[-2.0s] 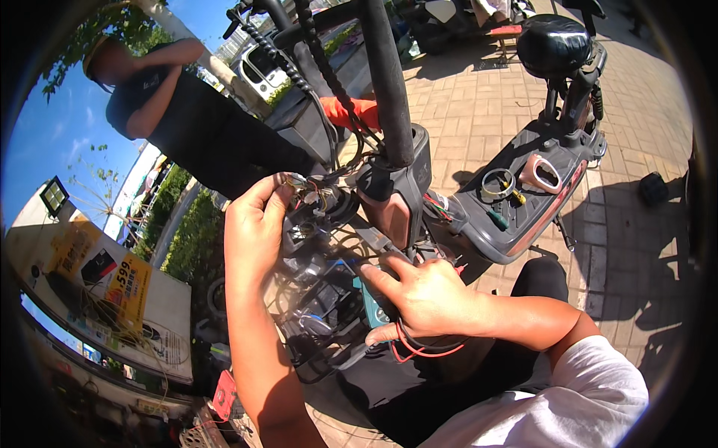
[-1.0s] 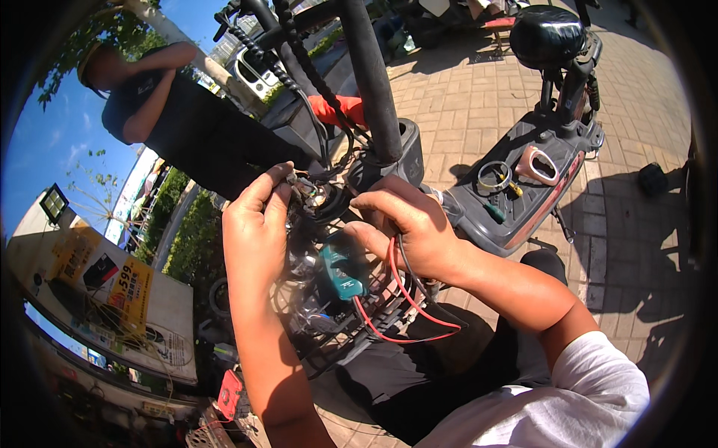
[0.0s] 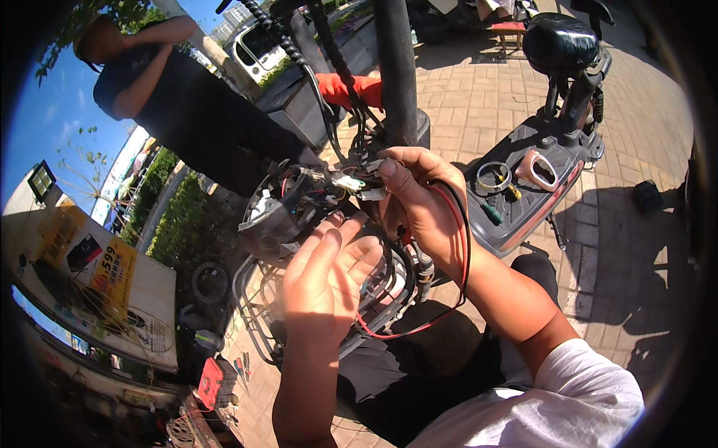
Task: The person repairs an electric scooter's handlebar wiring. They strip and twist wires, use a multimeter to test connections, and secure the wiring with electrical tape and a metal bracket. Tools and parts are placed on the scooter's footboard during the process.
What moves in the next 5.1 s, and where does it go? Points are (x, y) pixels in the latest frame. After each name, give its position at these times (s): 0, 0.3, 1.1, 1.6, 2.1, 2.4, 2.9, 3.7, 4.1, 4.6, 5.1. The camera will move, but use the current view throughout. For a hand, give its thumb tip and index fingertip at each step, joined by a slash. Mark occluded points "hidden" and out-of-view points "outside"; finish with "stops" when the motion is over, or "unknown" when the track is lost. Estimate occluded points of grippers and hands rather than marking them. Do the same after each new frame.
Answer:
red and black test probes with leads: (438, 190) (441, 192) (392, 199) (399, 203) (447, 320) (452, 281) (473, 222) (407, 183) (425, 187) (393, 211) (430, 207)
wire bundle with white connectors: (357, 183) (357, 184) (326, 187) (333, 178) (300, 199) (308, 201) (335, 184) (334, 161) (340, 169) (354, 187) (374, 183)
left hand: (324, 228)/(344, 214) (294, 211)/(313, 202) (316, 223)/(319, 206) (295, 213)/(318, 184) (283, 214)/(297, 197) (296, 215)/(305, 198) (295, 223)/(306, 217) (305, 203)/(313, 188) (314, 202)/(321, 190) (359, 205)/(335, 203) (352, 203)/(329, 188)
right hand: (383, 165)/(376, 160) (391, 169)/(385, 161) (358, 189)/(332, 164) (354, 192)/(352, 167) (407, 282)/(411, 254) (424, 254)/(430, 240) (452, 208)/(453, 210) (348, 162)/(354, 173) (367, 162)/(357, 146) (348, 202)/(371, 170) (397, 176)/(393, 182)

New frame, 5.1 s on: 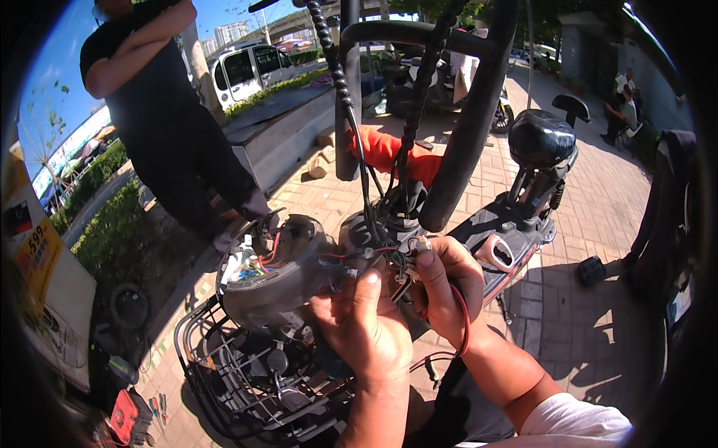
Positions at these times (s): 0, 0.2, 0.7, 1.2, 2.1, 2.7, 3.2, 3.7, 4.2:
red and black test probes with leads: (451, 289) (449, 295) (451, 295) (462, 279) (462, 279) (462, 296) (460, 308) (442, 337) (383, 271)
wire bundle with white connectors: (393, 259) (393, 263) (393, 259) (402, 253) (388, 258) (395, 263) (380, 267) (382, 267) (357, 260)
left hand: (365, 277)/(336, 254) (361, 274)/(338, 256) (376, 285)/(386, 259) (406, 288)/(401, 258) (384, 287)/(386, 273) (413, 299)/(406, 292) (383, 279)/(387, 267) (398, 281)/(400, 268) (399, 285)/(378, 252)
right hand: (422, 255)/(411, 260) (416, 265)/(409, 260) (416, 268)/(409, 259) (424, 250)/(409, 261) (419, 256)/(405, 250) (423, 280)/(423, 269) (416, 290)/(419, 284) (415, 299)/(407, 287) (376, 236)/(380, 215)

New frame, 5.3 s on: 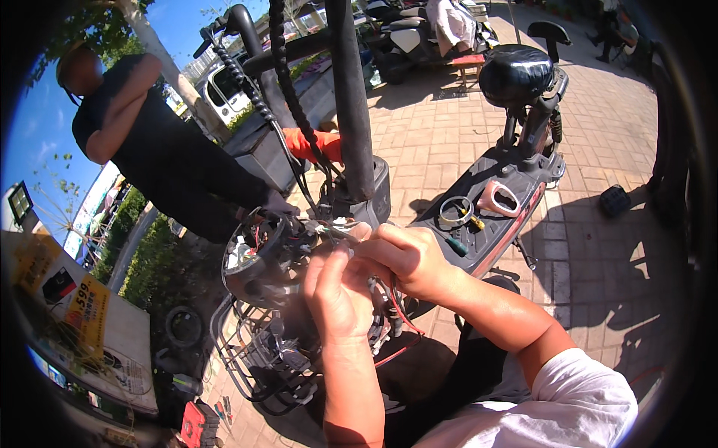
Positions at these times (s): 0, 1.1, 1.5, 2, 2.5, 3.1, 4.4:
red and black test probes with leads: (387, 287) (388, 268) (389, 269) (412, 261) (418, 259) (394, 275) (383, 281)
wire bundle with white connectors: (334, 232) (333, 235) (340, 244) (365, 243) (362, 251) (343, 248) (331, 247)
left hand: (335, 247)/(346, 233) (321, 255)/(298, 220) (337, 265)/(321, 251) (376, 280)/(356, 257) (364, 271)/(341, 252) (331, 258)/(312, 242) (312, 242)/(320, 258)
right hand: (370, 266)/(358, 247) (356, 258)/(362, 253) (361, 260)/(365, 246) (375, 259)/(370, 249) (378, 263)/(389, 259) (364, 273)/(371, 262) (348, 268)/(354, 258)

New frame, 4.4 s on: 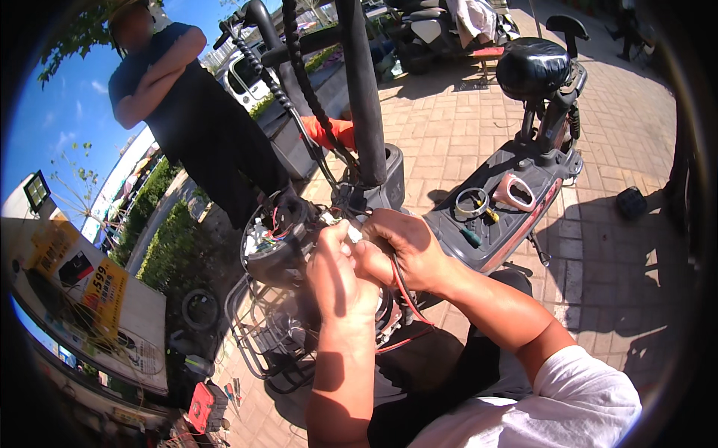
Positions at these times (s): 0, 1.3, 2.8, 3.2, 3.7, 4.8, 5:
red and black test probes with leads: (394, 263) (429, 284) (427, 220) (429, 223) (434, 216) (421, 231) (420, 230)
wire bundle with white connectors: (346, 228) (349, 218) (360, 215) (360, 218) (368, 211) (359, 210) (359, 209)
left hand: (328, 223)/(335, 239) (397, 313)/(420, 322) (370, 222)/(367, 220) (337, 223)/(355, 226) (348, 204)/(364, 210) stops
right hand: (361, 248)/(367, 240) (449, 263)/(416, 260) (413, 219)/(403, 204) (413, 226)/(411, 204) (421, 215)/(421, 187) (400, 232)/(402, 208) (400, 232)/(402, 207)

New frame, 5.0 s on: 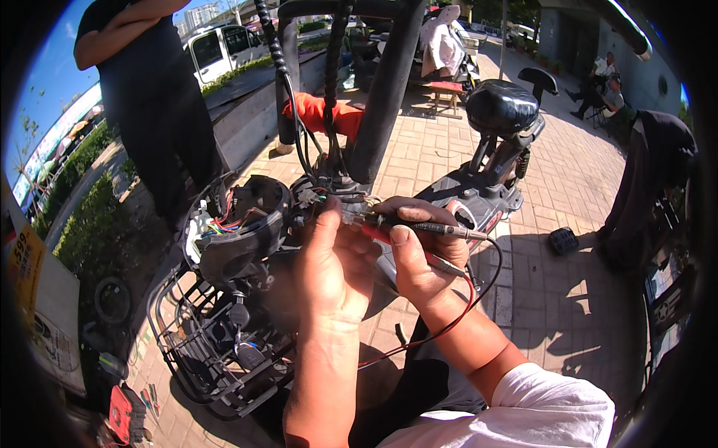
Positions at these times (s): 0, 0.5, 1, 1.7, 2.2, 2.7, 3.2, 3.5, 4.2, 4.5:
teal multimeter: (287, 295) (287, 295) (287, 295) (287, 295) (287, 289) (376, 369) (386, 346) stops
red and black test probes with leads: (417, 237) (419, 236) (420, 233) (422, 243) (471, 267) (507, 289) (485, 289) (456, 271) (401, 230) (398, 231)
wire bundle with white connectors: (346, 207) (348, 207) (343, 205) (341, 211) (330, 215) stops
left hand: (322, 205)/(346, 208) (322, 207)/(347, 210) (329, 208)/(355, 205) (334, 231)/(359, 223) (300, 324)/(250, 302) (383, 390)/(352, 381) (395, 368)/(369, 349) (333, 343)/(317, 326) (314, 233)/(325, 213) (316, 231)/(324, 211)
right hand: (390, 239)/(402, 210) (393, 234)/(403, 208) (402, 230)/(412, 207) (420, 248)/(430, 225) (482, 269)/(479, 242) (512, 287)/(509, 268) (475, 287)/(476, 271) (444, 271)/(446, 247) (380, 225)/(378, 203) (376, 230)/(376, 207)

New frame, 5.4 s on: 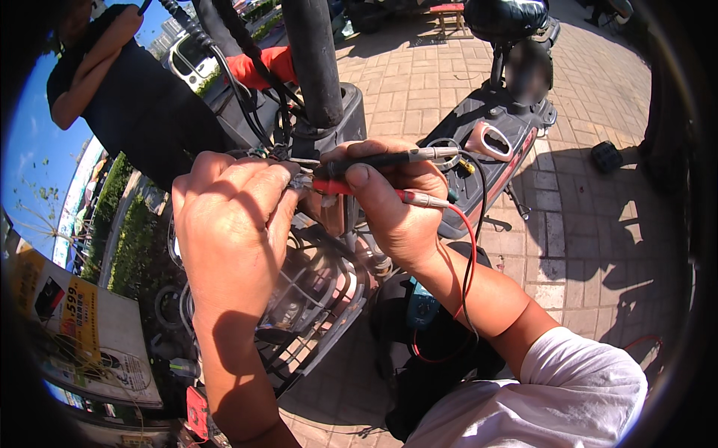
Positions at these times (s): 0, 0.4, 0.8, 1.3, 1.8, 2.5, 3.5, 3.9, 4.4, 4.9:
red and black test probes with leads: (376, 176) (375, 175) (375, 174) (373, 171) (367, 165) (368, 171) (371, 177) (370, 174) (374, 174) (376, 178)
left hand: (288, 198)/(284, 176) (289, 198)/(283, 176) (288, 198)/(284, 177) (288, 198)/(283, 177) (271, 188)/(266, 162) (272, 196)/(276, 171) (284, 198)/(281, 175) (274, 189)/(270, 167) (281, 193)/(275, 174) (287, 198)/(281, 177)
right hand: (353, 173)/(352, 146) (352, 175)/(350, 147) (351, 168)/(350, 148) (352, 164)/(347, 147) (347, 157)/(342, 142) (355, 164)/(344, 143) (353, 171)/(351, 147) (353, 163)/(346, 144) (358, 171)/(351, 148) (356, 170)/(354, 146)

